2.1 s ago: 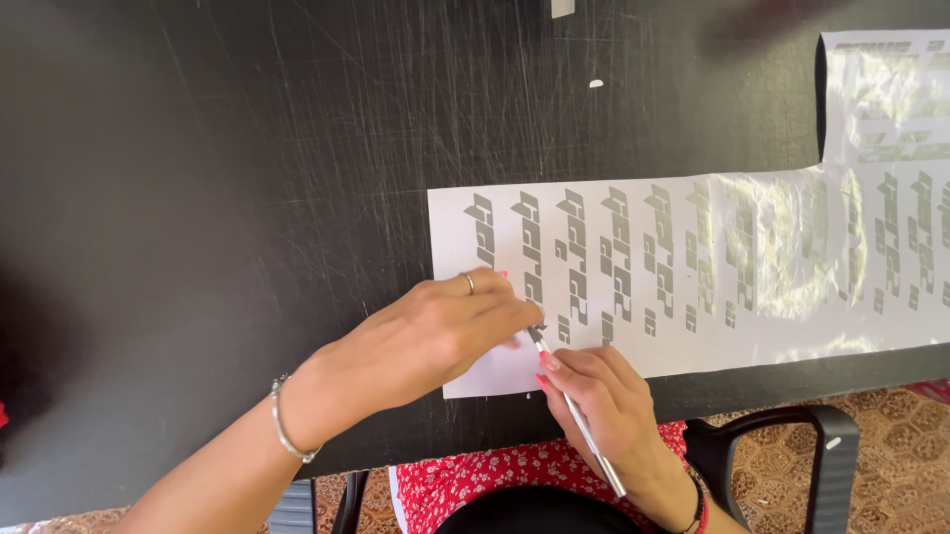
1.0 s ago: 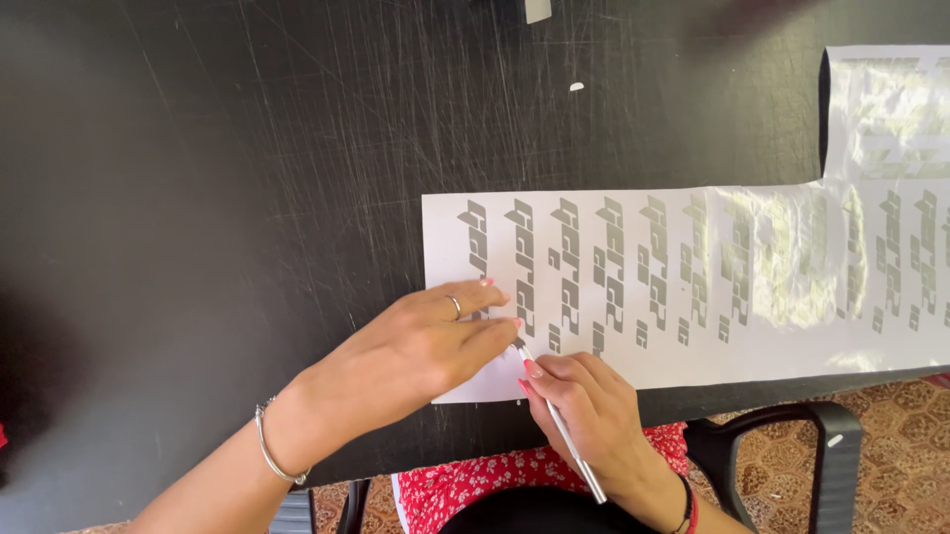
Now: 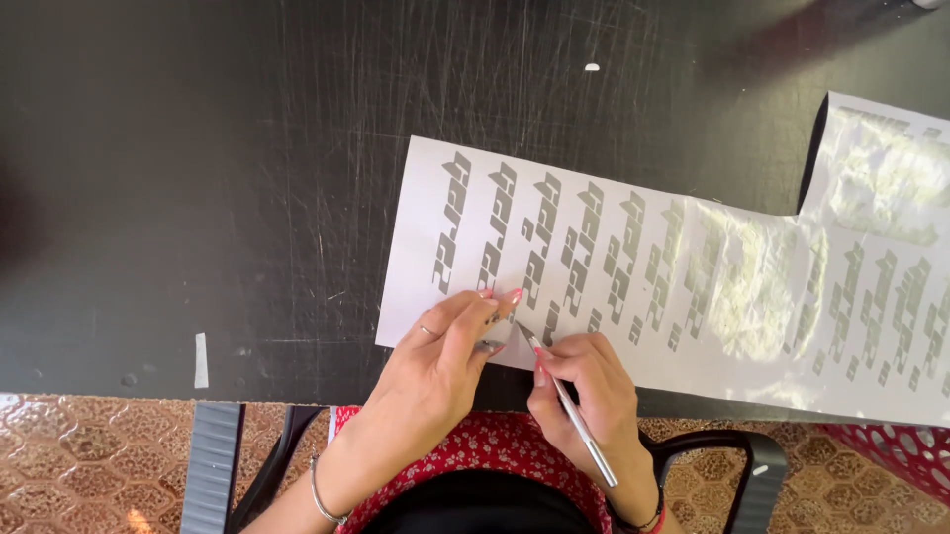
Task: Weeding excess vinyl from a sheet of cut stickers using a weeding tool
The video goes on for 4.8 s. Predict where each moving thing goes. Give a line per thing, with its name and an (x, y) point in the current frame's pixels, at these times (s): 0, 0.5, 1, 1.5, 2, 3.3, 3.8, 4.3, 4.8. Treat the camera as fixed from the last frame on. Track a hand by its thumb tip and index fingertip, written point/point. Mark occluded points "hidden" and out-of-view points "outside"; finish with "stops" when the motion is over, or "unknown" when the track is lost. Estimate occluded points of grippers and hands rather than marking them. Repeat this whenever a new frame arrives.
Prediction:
silver craft knife: (568, 405) (586, 404) (569, 391) (576, 390) (572, 389) (650, 367) (602, 302) (607, 300) (691, 269)
small wad of silver vinyl scraps: (487, 347) (492, 339) (491, 341) (485, 327) hidden hidden (514, 295) (520, 295) (544, 304)
left hand: (488, 336)/(499, 304) (490, 334)/(502, 302) (480, 332)/(496, 298) (456, 329)/(479, 303) (477, 330)/(495, 289) (456, 287)/(475, 269) (515, 285)/(514, 224) (516, 287)/(520, 235) (535, 294)/(555, 253)
right hand: (540, 367)/(546, 371) (549, 368)/(546, 372) (534, 356)/(534, 346) (540, 359)/(539, 359) (536, 351)/(537, 352) (595, 311)/(587, 307) (561, 278)/(571, 278) (558, 286)/(554, 270) (634, 266)/(641, 263)

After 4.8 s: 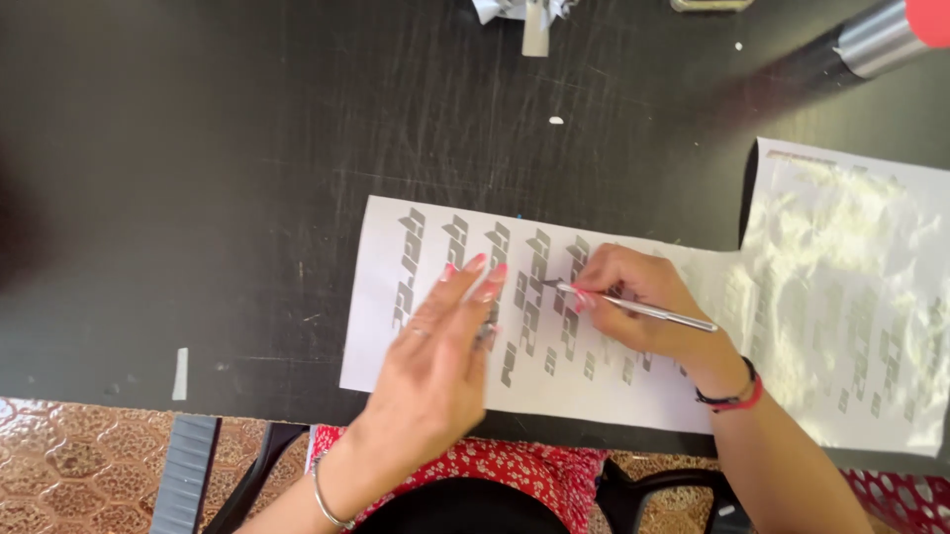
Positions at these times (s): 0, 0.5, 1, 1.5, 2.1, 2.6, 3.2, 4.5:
silver craft knife: (632, 306) (617, 315) (623, 339) (608, 337) (612, 415) (582, 427) stops
small wad of silver vinyl scraps: (485, 332) (530, 347) (498, 317) (512, 344) (474, 363) (491, 398) (486, 381) (499, 383)
left hand: (481, 323)/(492, 285) (546, 340)/(521, 278) (495, 319)/(500, 308) (504, 342)/(513, 287) (478, 356)/(479, 327) (498, 391)/(503, 351) (464, 371)/(485, 365) (483, 375)/(500, 357)
right hand: (580, 300)/(588, 298) (569, 307)/(586, 313) (574, 333)/(588, 337) (560, 322)/(582, 327) (557, 391)/(567, 386) (551, 389)/(559, 404) (562, 390)/(561, 393) (545, 409)/(539, 392)

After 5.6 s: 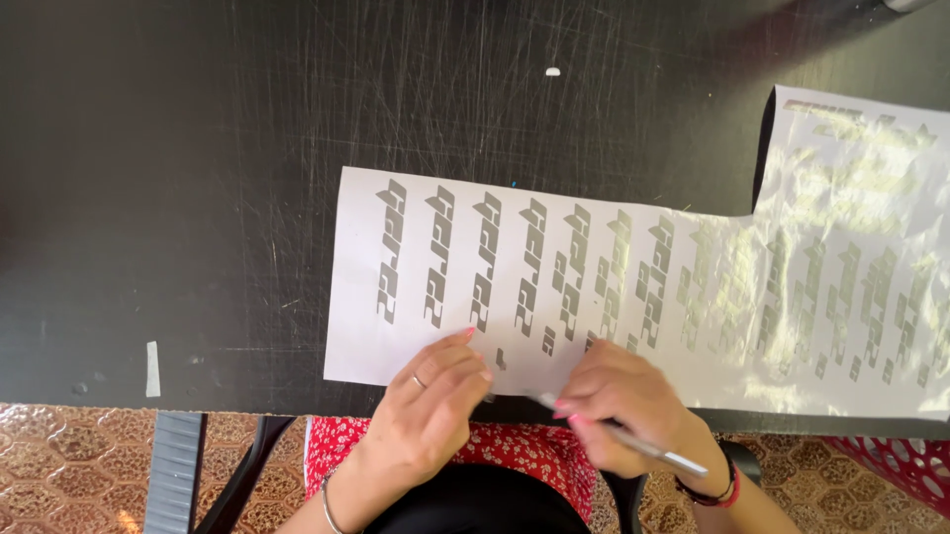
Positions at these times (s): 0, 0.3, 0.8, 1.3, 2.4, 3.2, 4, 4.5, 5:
silver craft knife: (617, 433) (591, 426) (585, 418) (595, 429) (628, 415) (618, 420) (679, 431) (640, 413) (634, 415)
small wad of silver vinyl scraps: (488, 398) (466, 400) (485, 407) (503, 415) (492, 422) (493, 418) (501, 411) (550, 423) (559, 411)
left hand: (459, 374)/(485, 379) (469, 385)/(490, 350) (477, 395)/(505, 365) (500, 384)/(500, 397) (467, 412)/(466, 414) (504, 414)/(443, 444) (483, 398)/(490, 396) (552, 418)/(544, 400) (559, 409)/(551, 390)
right hand: (571, 403)/(554, 423) (552, 394)/(562, 406) (546, 404)/(551, 397) (563, 418)/(559, 418) (601, 416)/(600, 407) (586, 425)/(584, 418) (627, 410)/(623, 385) (607, 396)/(608, 390) (606, 400)/(610, 400)

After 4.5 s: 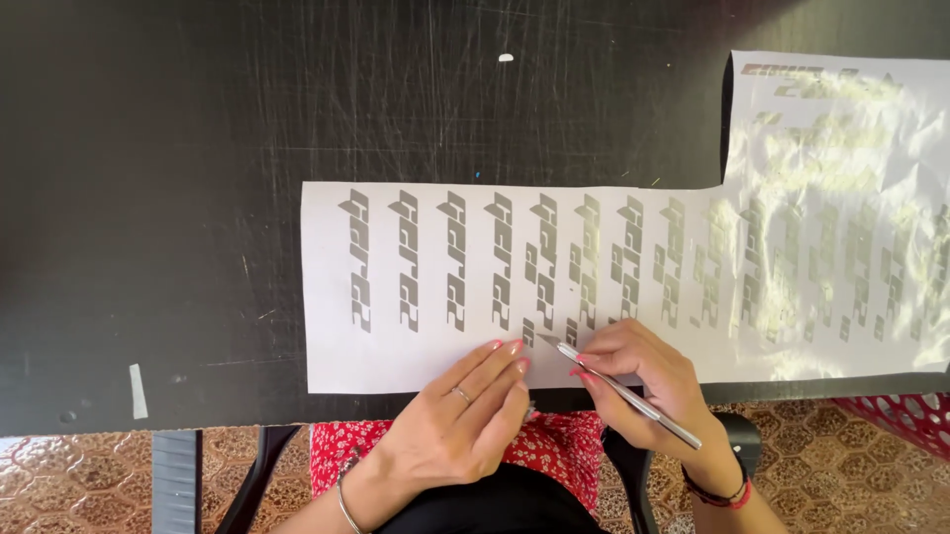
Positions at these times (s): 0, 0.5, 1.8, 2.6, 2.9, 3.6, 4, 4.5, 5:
silver craft knife: (620, 390) (615, 393) (610, 387) (609, 393) (604, 393) (627, 400) (618, 403) (620, 411) (597, 407)
small wad of silver vinyl scraps: (528, 408) (537, 396) (530, 373) (518, 370) (525, 367) (532, 391) (538, 392) stops
left hand: (529, 403)/(522, 386) (538, 393)/(528, 375) (512, 358)/(524, 334) (505, 358)/(516, 334) (508, 356)/(521, 331) (549, 378)/(538, 323) (561, 381)/(547, 322) (533, 371)/(538, 317) (533, 375)/(546, 322)
right hand: (586, 376)/(587, 370) (586, 381)/(591, 381) (583, 371)/(588, 373) (585, 380)/(591, 381) (573, 371)/(572, 369) (602, 378)/(611, 382) (592, 366)/(598, 379) (597, 388)/(607, 394) (578, 373)/(589, 387)

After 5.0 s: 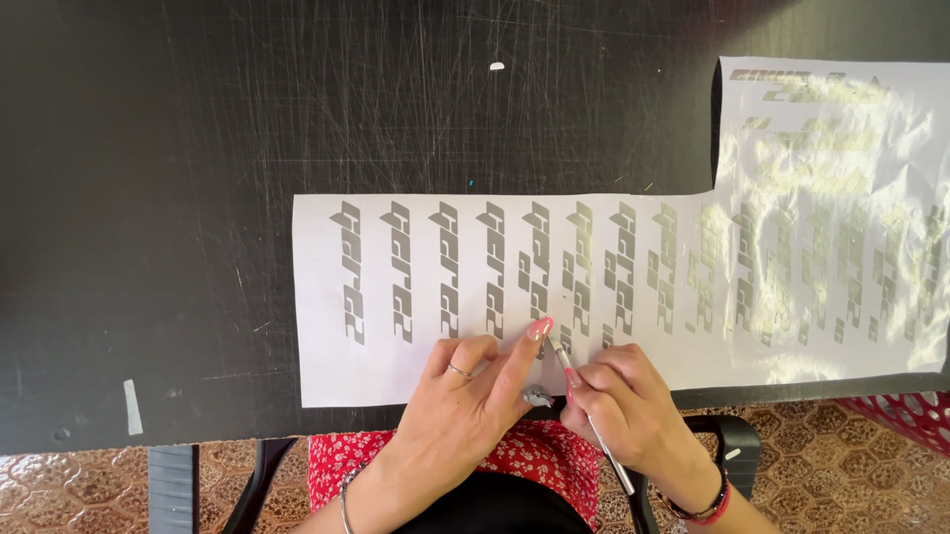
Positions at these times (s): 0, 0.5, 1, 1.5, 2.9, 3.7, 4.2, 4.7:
silver craft knife: (591, 412) (615, 434) (611, 341) (603, 340) (586, 333) (602, 347) (615, 334) (609, 338)
small wad of silver vinyl scraps: (536, 396) (510, 402) (514, 335) (524, 336) (512, 324) (484, 313) (532, 331) (534, 323)
left hand: (527, 381)/(538, 328) (500, 394)/(509, 376) (522, 329)/(501, 256) (535, 330)/(515, 266) (518, 324)/(485, 248) (485, 320)/(486, 294) (538, 336)/(518, 250) (532, 321)/(505, 241)
right hand: (571, 378)/(582, 392) (581, 421)/(568, 418) (575, 323)/(588, 324) (567, 319)/(579, 324) (555, 312)/(564, 310) (565, 334)/(556, 338) (576, 315)/(586, 316) (575, 317)/(584, 323)

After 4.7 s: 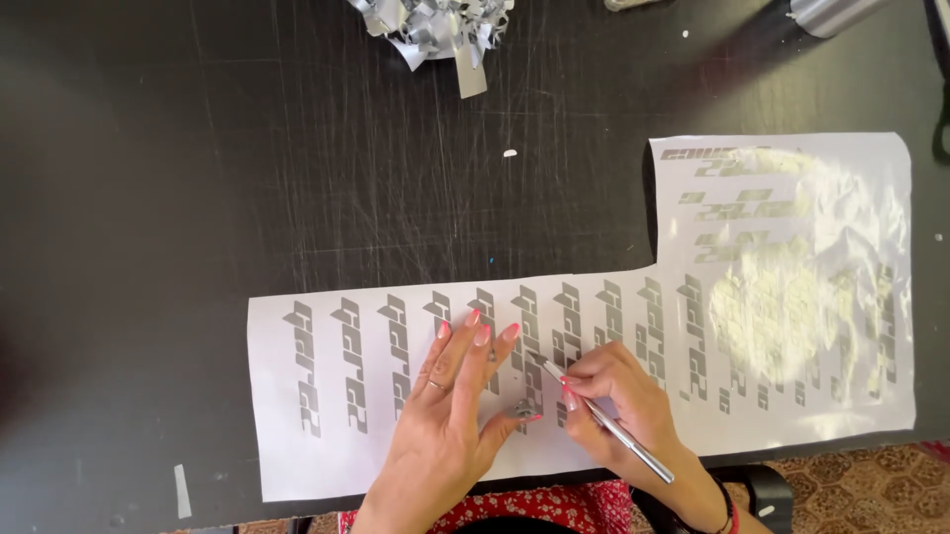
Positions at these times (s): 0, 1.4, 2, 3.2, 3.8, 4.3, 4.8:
silver craft knife: (603, 418) (601, 424) (616, 450) (618, 479) (604, 476) (607, 487) (600, 507)
small wad of silver vinyl scraps: (524, 411) (520, 419) (483, 412) (510, 459) (513, 457) (499, 476) (518, 470)
left hand: (524, 402)/(488, 334) (533, 410)/(513, 358) (468, 396)/(482, 392) (519, 445)/(511, 405) (505, 442)/(512, 425) (506, 460)/(511, 419) (481, 455)/(515, 447)
right hand: (567, 396)/(577, 402) (564, 406)/(572, 409) (563, 427)/(556, 432) (577, 447)/(592, 461) (555, 458)/(563, 460) (564, 454)/(590, 472) (548, 478)/(563, 484)

